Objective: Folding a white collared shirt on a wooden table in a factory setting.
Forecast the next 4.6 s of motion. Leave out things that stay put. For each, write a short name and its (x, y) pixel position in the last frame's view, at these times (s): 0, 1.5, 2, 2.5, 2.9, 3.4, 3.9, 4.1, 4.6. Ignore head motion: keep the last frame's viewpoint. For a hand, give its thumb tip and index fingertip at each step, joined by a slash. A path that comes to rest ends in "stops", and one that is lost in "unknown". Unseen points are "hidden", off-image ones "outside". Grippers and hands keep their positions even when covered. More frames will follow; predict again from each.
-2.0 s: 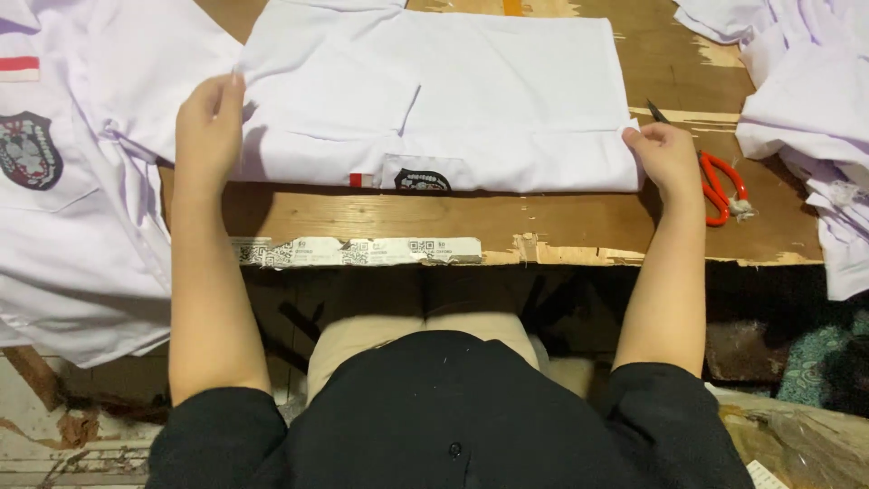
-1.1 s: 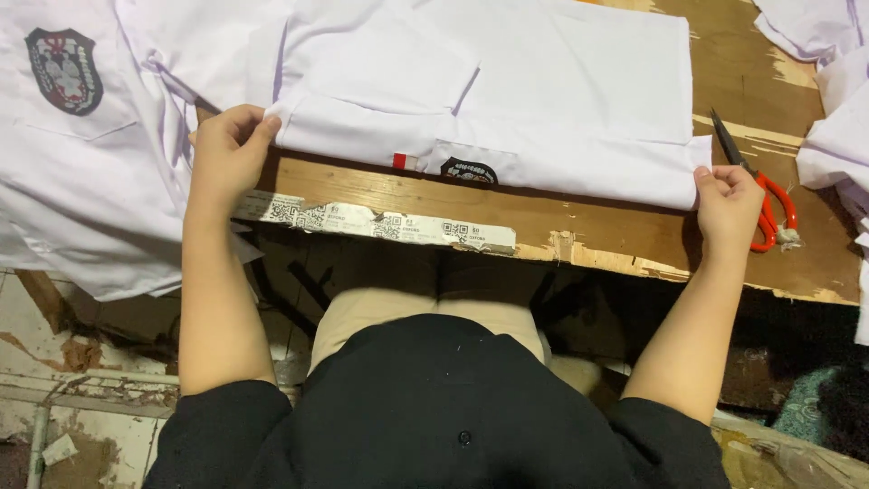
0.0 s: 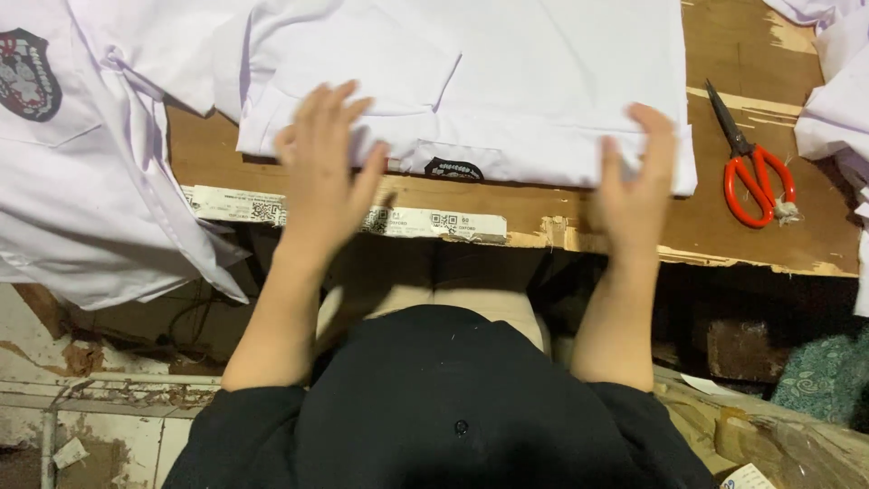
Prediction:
left hand: (384, 145)/(370, 104) (285, 85)/(270, 85) (272, 72)/(264, 77) (451, 218)/(442, 171) (459, 213)/(443, 157) (434, 199)/(426, 153) (328, 149)/(311, 110) (282, 138)/(262, 109) (260, 153)/(246, 133)
right hand: (613, 141)/(629, 111) (688, 133)/(695, 134) (680, 131)/(688, 137) (550, 144)/(552, 132) (421, 107)/(442, 111) (439, 98)/(444, 78) (615, 155)/(626, 128) (688, 167)/(702, 162) (682, 179)/(702, 176)

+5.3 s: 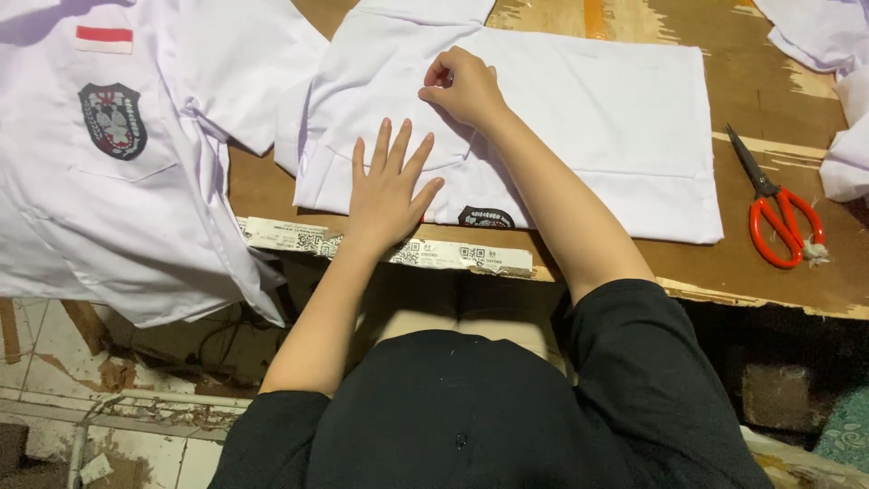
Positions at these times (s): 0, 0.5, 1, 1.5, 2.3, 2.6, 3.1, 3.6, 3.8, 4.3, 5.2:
left hand: (439, 179)/(431, 135) (424, 186)/(423, 156) (440, 180)/(433, 149) (417, 161)/(427, 148) (366, 132)/(374, 112) (361, 130)/(362, 100) (358, 132)/(366, 107) (360, 128)/(364, 105) (359, 127)/(362, 103) (358, 127)/(363, 101) (348, 182)/(333, 146)
right hand: (422, 93)/(432, 88) (673, 66)/(658, 65) (538, 81)/(537, 71) (429, 82)/(459, 66) (466, 160)/(473, 181) (468, 152)/(466, 162) (463, 148)/(478, 163) (468, 153)/(469, 160) (468, 153)/(470, 160) (468, 156)/(470, 162) (683, 175)/(683, 164)

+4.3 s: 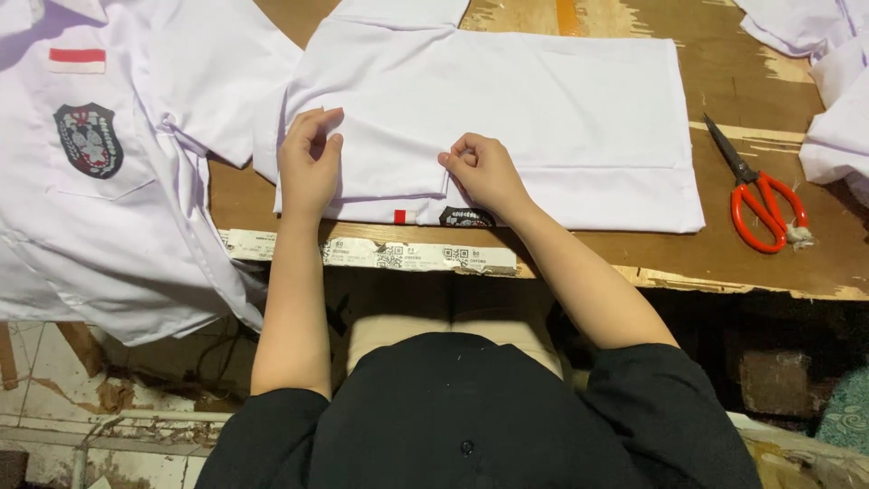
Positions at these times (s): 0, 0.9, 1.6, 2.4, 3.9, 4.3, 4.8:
white collared shirt with badge: (481, 128) (478, 127) (477, 132) (475, 130) (475, 127) (473, 127) (473, 145)
left hand: (336, 138)/(339, 112) (327, 193)/(311, 158) (295, 193)/(287, 179) (281, 188)/(277, 174) (414, 166)/(409, 119) (376, 29)/(364, 21) outside
right hand: (448, 161)/(450, 166) (657, 168)/(657, 158) (689, 216)/(698, 226) (682, 219)/(692, 230) (578, 176)/(613, 150) (663, 99)/(682, 87) (653, 52)/(655, 43)

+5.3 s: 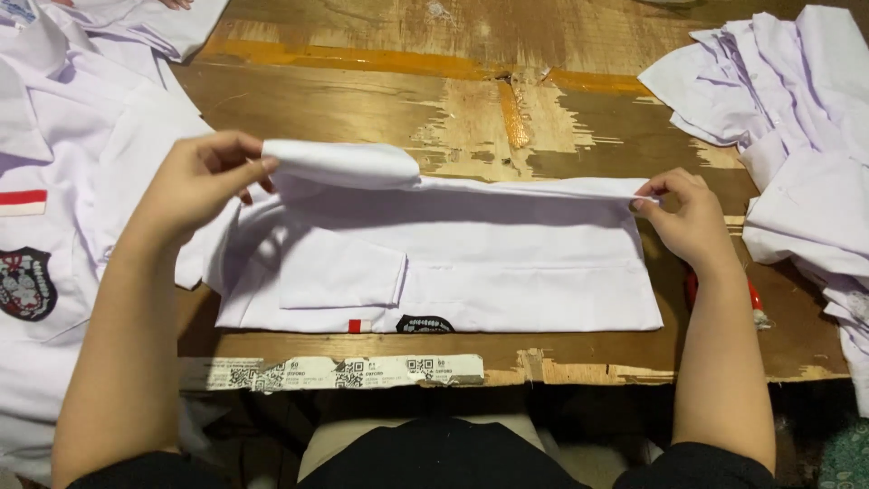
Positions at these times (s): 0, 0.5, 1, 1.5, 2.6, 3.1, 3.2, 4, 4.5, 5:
white collared shirt with badge: (434, 251) (434, 269) (438, 268) (439, 256) (439, 251) (440, 253) (440, 253) (439, 259) (437, 257) (437, 249)
left hand: (274, 166)/(273, 165) (219, 254)/(244, 242) (265, 178)/(235, 203) (260, 180)/(256, 199) (268, 190)/(275, 171) (283, 203)/(282, 172) (284, 210)/(282, 174) (260, 195)/(262, 199) (263, 185)/(265, 179) (259, 187)/(269, 184)
right hand: (638, 205)/(639, 200) (658, 228)/(652, 230) (617, 195)/(664, 221) (643, 189)/(641, 208) (628, 202)/(655, 212) (626, 204)/(640, 180) (628, 205)/(641, 181) (622, 188)/(625, 195) (641, 173)/(635, 189) (631, 170)/(642, 200)

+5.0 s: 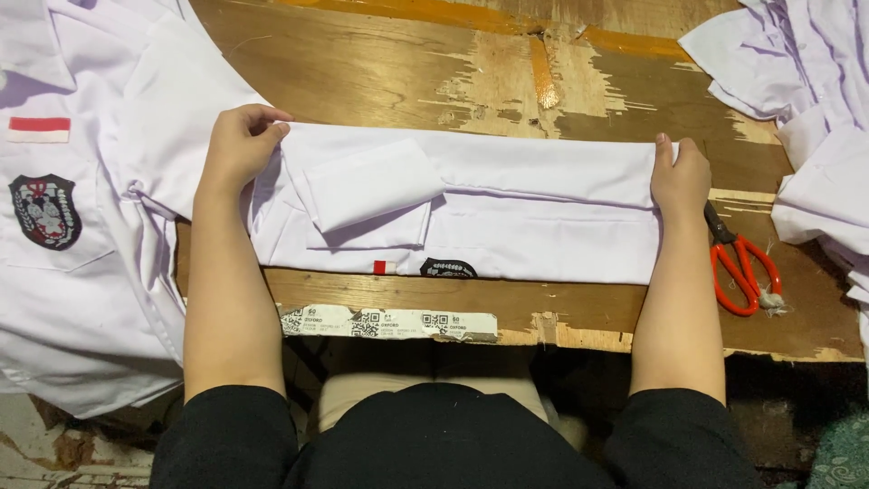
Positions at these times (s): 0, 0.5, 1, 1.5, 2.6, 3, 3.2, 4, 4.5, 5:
white collared shirt with badge: (459, 204) (460, 202) (454, 208) (457, 206) (463, 211) (458, 211) (459, 210) (477, 248) stops
left hand: (283, 127)/(292, 125) (280, 125)/(292, 121) (385, 155)/(379, 116) (430, 218)/(415, 175) (402, 256)/(374, 210) (283, 249)/(224, 225) (270, 246)/(243, 225) (357, 256)/(328, 224) (352, 252)/(332, 216) (394, 255)/(372, 213)
right hand: (666, 134)/(674, 168) (677, 129)/(678, 172) (621, 133)/(648, 122) (627, 176)/(648, 162) (623, 247)/(648, 222) (666, 253)/(688, 258) (657, 255)/(674, 259) (430, 213)/(442, 194) (435, 188)/(444, 175) (423, 245)/(435, 202)

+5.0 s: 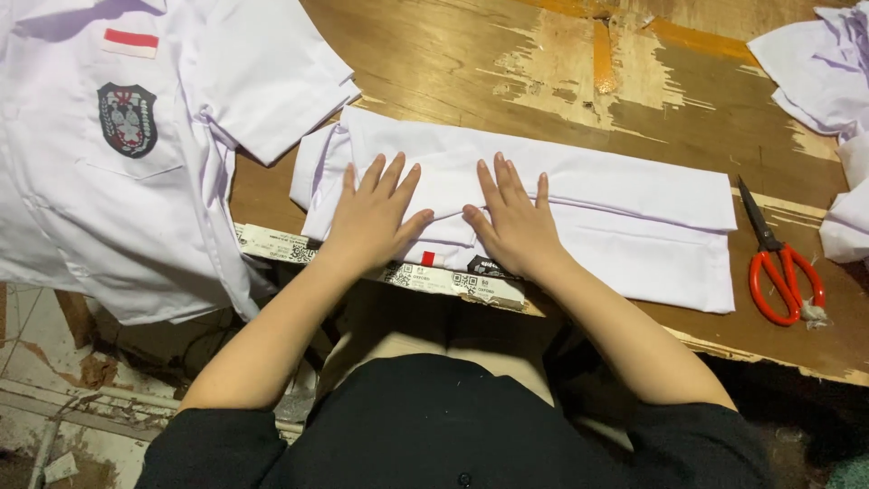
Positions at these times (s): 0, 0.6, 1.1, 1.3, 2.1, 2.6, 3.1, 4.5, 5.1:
white collared shirt with badge: (516, 211) (512, 208) (513, 208) (513, 208) (508, 207) (508, 204) (508, 214) (504, 210) (538, 188)
left hand: (433, 211)/(417, 171) (381, 108)/(361, 121) (419, 122)/(410, 109) (446, 184)/(442, 151) (423, 155)/(416, 136) (376, 150)/(343, 125) (326, 188)/(293, 164) (454, 177)/(415, 115) (376, 94)/(360, 75)
right hand: (463, 203)/(479, 167) (545, 132)/(555, 143) (522, 130)/(526, 113) (446, 191)/(441, 162) (617, 190)/(621, 172) (716, 207)/(730, 211) (709, 225)/(726, 251) (727, 244)/(738, 254) (720, 277)/(727, 290)

